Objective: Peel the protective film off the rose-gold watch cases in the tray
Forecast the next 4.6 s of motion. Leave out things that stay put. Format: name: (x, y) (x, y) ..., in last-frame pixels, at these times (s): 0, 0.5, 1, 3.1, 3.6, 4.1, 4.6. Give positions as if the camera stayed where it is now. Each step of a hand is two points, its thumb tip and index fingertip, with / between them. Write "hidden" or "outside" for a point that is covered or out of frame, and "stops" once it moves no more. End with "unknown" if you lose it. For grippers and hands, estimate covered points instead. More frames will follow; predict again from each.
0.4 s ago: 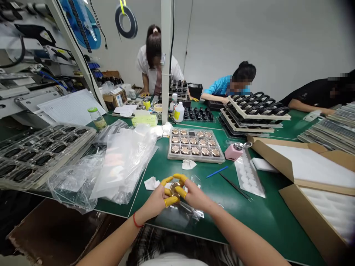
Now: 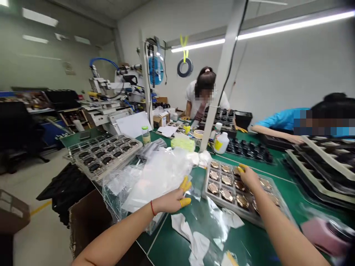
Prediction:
yellow-green tissue pack: (183, 144) (183, 144) (176, 135) (191, 218) (190, 211) (190, 212) (197, 144)
white tissue: (181, 136) (181, 130) (181, 124) (197, 197) (188, 187) (180, 177) (152, 196)
left hand: (191, 198)/(190, 176) (179, 135)/(179, 132) (176, 117)/(175, 118) (185, 217)/(180, 219) (192, 210)/(181, 210) (174, 185)/(172, 193) (145, 174)/(137, 183)
right hand: (241, 166)/(239, 164) (257, 225)/(253, 217) (271, 246)/(265, 234) (207, 201)/(199, 198) unknown

